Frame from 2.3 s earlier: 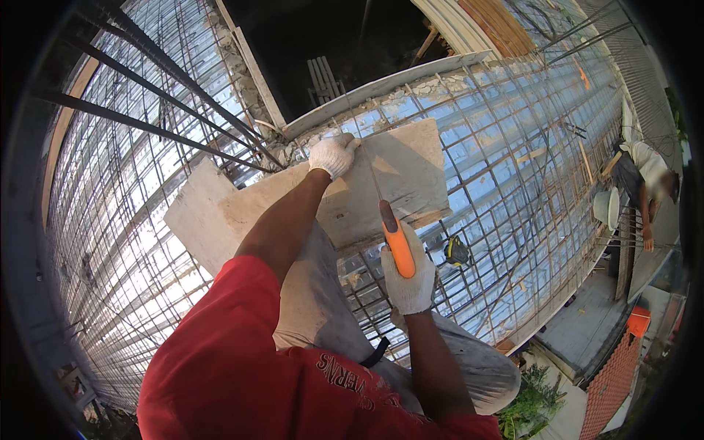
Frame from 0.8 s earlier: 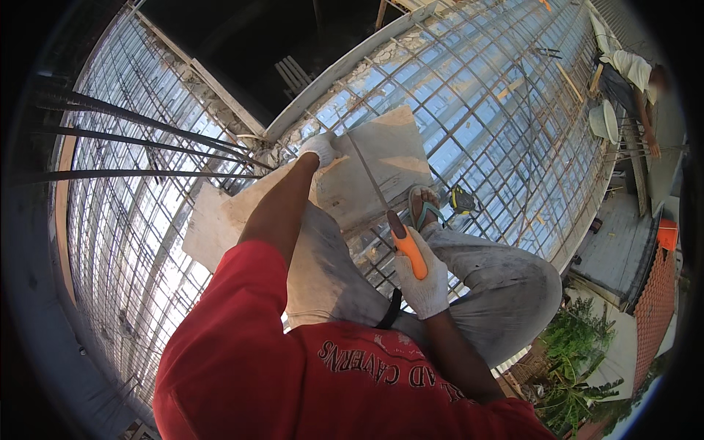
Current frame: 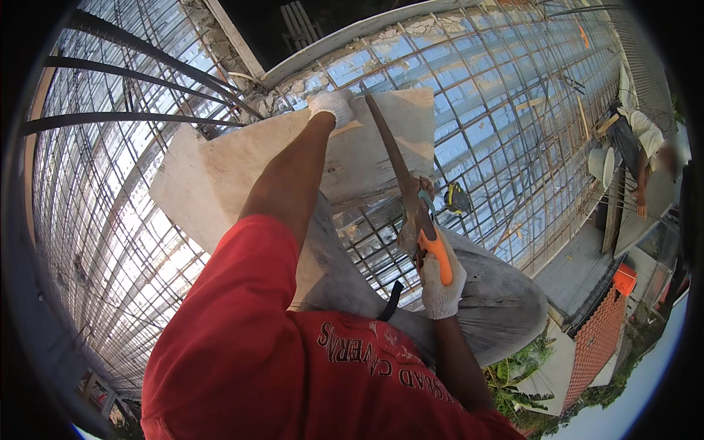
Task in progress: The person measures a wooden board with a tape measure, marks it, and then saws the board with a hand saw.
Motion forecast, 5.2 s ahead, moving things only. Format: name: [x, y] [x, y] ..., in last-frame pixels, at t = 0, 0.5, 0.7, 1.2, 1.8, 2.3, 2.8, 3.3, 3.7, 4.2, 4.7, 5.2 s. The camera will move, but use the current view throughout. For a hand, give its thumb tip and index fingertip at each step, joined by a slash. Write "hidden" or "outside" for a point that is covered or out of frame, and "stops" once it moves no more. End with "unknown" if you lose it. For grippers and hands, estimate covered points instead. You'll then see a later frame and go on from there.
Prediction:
hand saw with orange handle: [411, 203] [387, 159] [405, 197] [392, 162] [401, 189] [395, 207] [399, 191] [286, 254] [204, 176] [213, 182] [190, 198] [183, 179]
plywood board with wooden edge strip: [319, 156] [330, 155] [333, 157] [332, 154] [328, 157] [326, 177] [279, 198] [208, 233] [164, 208] [169, 198] [169, 200] [163, 189]
left hand: [351, 121]/[347, 103] [352, 95]/[339, 100] [354, 94]/[339, 102] [361, 93]/[347, 100] [361, 96]/[349, 103] [341, 145]/[343, 129] [287, 179]/[289, 159] [190, 262]/[181, 247] [138, 195]/[131, 188] [149, 179]/[132, 173] [148, 177]/[132, 175] [146, 170]/[127, 165]
right hand: [425, 243]/[430, 223] [394, 206]/[403, 186] [413, 231]/[420, 212] [398, 208]/[409, 187] [407, 226]/[416, 207] [411, 265]/[418, 235] [458, 242]/[456, 196] [357, 298]/[315, 242] [253, 205]/[231, 164] [251, 214]/[237, 184] [243, 227]/[224, 191] [218, 200]/[198, 170]

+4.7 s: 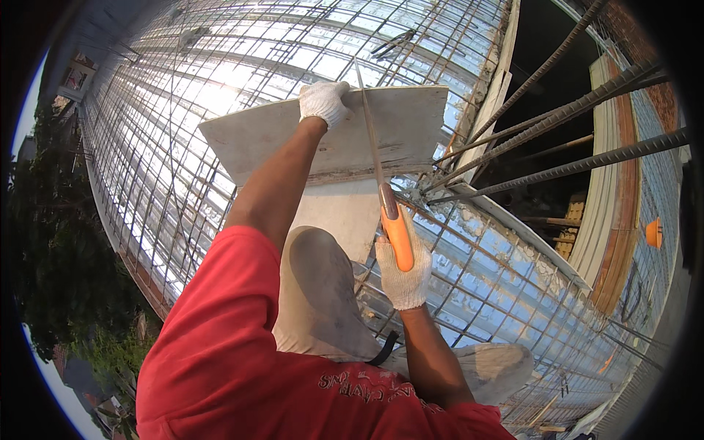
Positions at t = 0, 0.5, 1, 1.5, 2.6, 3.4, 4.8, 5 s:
hand saw with orange handle: [384, 192] [386, 170] [378, 151] [379, 186] [375, 157] [366, 195] [362, 147] [363, 199]
plywood board with wooden edge strip: [332, 141] [335, 127] [327, 131] [333, 145] [331, 178] [314, 155] [324, 153] [319, 157]
left hand: [348, 111]/[341, 91] [349, 104]/[344, 78] [351, 101]/[344, 75] [354, 111]/[351, 87] [329, 119]/[321, 122] [289, 136]/[280, 108] [347, 96]/[330, 94] [342, 97]/[323, 94]
right hand: [384, 256]/[406, 226] [381, 213]/[402, 186] [372, 190]/[388, 168] [373, 219]/[389, 199] [375, 188]/[389, 169] [370, 230]/[383, 207] [362, 190]/[378, 169] [362, 225]/[377, 205]

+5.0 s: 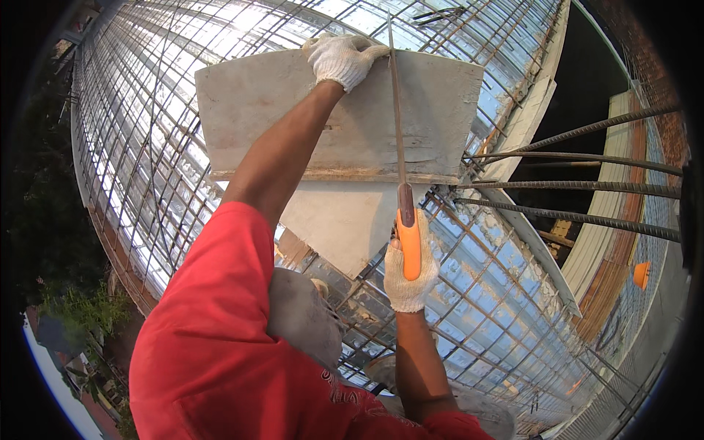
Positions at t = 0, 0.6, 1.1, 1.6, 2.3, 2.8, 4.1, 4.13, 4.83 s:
hand saw with orange handle: [404, 187] [398, 165] [398, 219] [410, 123] [407, 211] [406, 110] [435, 180] [432, 181] [417, 191]
plywood board with wooden edge strip: [343, 119] [337, 121] [329, 122] [343, 120] [339, 119] [344, 120] [332, 153] [328, 153] [331, 141]
left hand: [393, 51]/[366, 44] [381, 83]/[372, 45] [370, 75]/[364, 38] [383, 82]/[371, 43] [376, 81]/[360, 44] [378, 86]/[364, 49] [354, 107]/[325, 79] [350, 110]/[321, 82] [380, 71]/[327, 68]
right hand: [396, 221]/[419, 198] [388, 197]/[410, 174] [383, 249]/[401, 227] [390, 161]/[415, 136] [392, 253]/[409, 233] [393, 179]/[416, 154] [440, 224]/[451, 188] [439, 225]/[449, 189] [412, 235]/[428, 193]

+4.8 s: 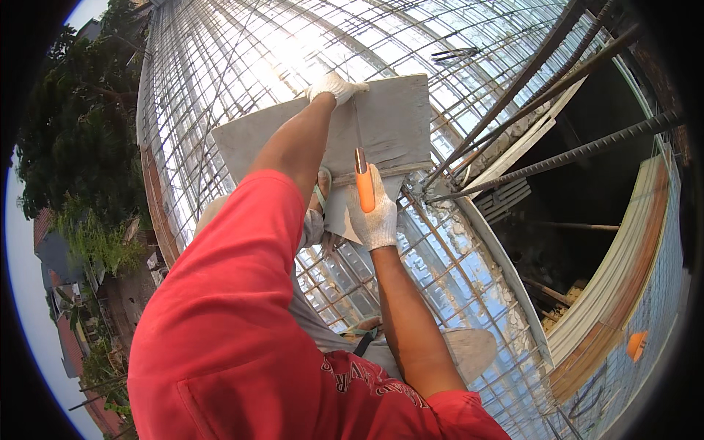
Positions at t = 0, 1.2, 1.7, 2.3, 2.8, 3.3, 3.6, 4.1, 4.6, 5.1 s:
hand saw with orange handle: [361, 161] [368, 165] [368, 180] [378, 219] [374, 184] [379, 208] [374, 187] [379, 201] [387, 209] [392, 243]
plywood board with wooden edge strip: [330, 134] [333, 143] [332, 140] [335, 143] [334, 144] [335, 143] [337, 140] [334, 146] [322, 144] [330, 152]
left hand: [368, 89]/[337, 85] [367, 89]/[343, 87] [367, 83]/[349, 82] [371, 86]/[355, 83] [369, 83]/[351, 89] [369, 87]/[352, 90] [374, 87]/[355, 88] [376, 105]/[354, 101] [348, 124]/[344, 109] [355, 124]/[354, 112]
right hand: [351, 189]/[371, 166] [361, 193]/[376, 174] [363, 211]/[378, 190] [377, 247]/[392, 225] [372, 213]/[385, 195] [376, 238]/[390, 221] [374, 220]/[387, 204] [377, 228]/[387, 213] [390, 245]/[400, 224] [391, 277]/[403, 254]

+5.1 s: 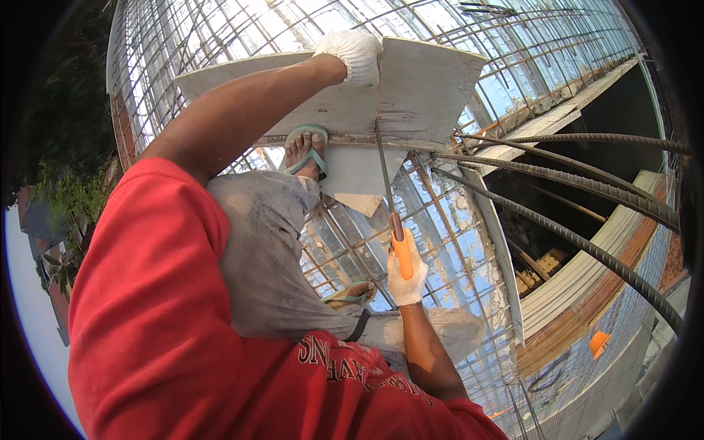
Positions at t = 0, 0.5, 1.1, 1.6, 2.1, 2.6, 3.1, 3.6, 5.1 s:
hand saw with orange handle: [394, 217] [381, 228] [374, 168] [373, 143] [373, 123] [427, 240] [422, 246] [455, 318] [342, 203]
plywood board with wooden edge strip: [330, 104] [319, 135] [301, 61] [308, 60] [313, 56] [313, 59] [310, 81] [335, 117] [316, 75]
left hand: [367, 73]/[366, 58] [366, 154]/[368, 132] [324, 37]/[333, 25] [336, 46]/[347, 35] [352, 41]/[347, 35] [341, 37]/[359, 18] [358, 82]/[350, 61] [315, 89]/[310, 78] [365, 55]/[347, 53]
right hand: [388, 255]/[405, 231] [376, 260]/[391, 233] [367, 206]/[387, 181] [371, 173]/[386, 153] [368, 145]/[381, 127] [427, 305]/[442, 279] [412, 340]/[432, 295] [455, 377]/[477, 350] [319, 263]/[357, 236]

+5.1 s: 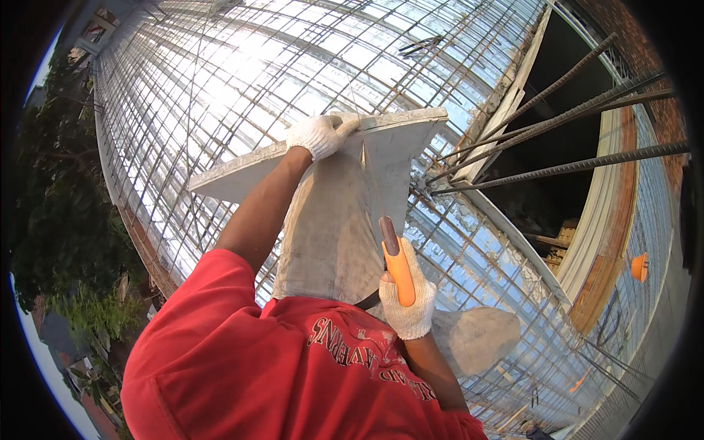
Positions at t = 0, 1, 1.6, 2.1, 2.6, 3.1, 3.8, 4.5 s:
hand saw with orange handle: [386, 225] [384, 144] [392, 241] [384, 155] [374, 194] [381, 247] [377, 255] [401, 179]
plywood board with wooden edge strip: [324, 148] [326, 151] [319, 151] [329, 150] [323, 151] [306, 151] [303, 150] [292, 101]
left hand: [357, 122]/[340, 125] [367, 129]/[346, 136] [354, 145]/[345, 135] [366, 147]/[358, 138] [347, 150]/[344, 143] [333, 148]/[334, 141] [326, 141]/[326, 134] [292, 117]/[279, 118]
right hand: [383, 275]/[404, 244] [389, 194]/[402, 172] [392, 285]/[405, 257] [381, 197]/[402, 171] [373, 242]/[391, 211] [380, 290]/[395, 262] [377, 294]/[387, 268] [393, 230]/[400, 205]

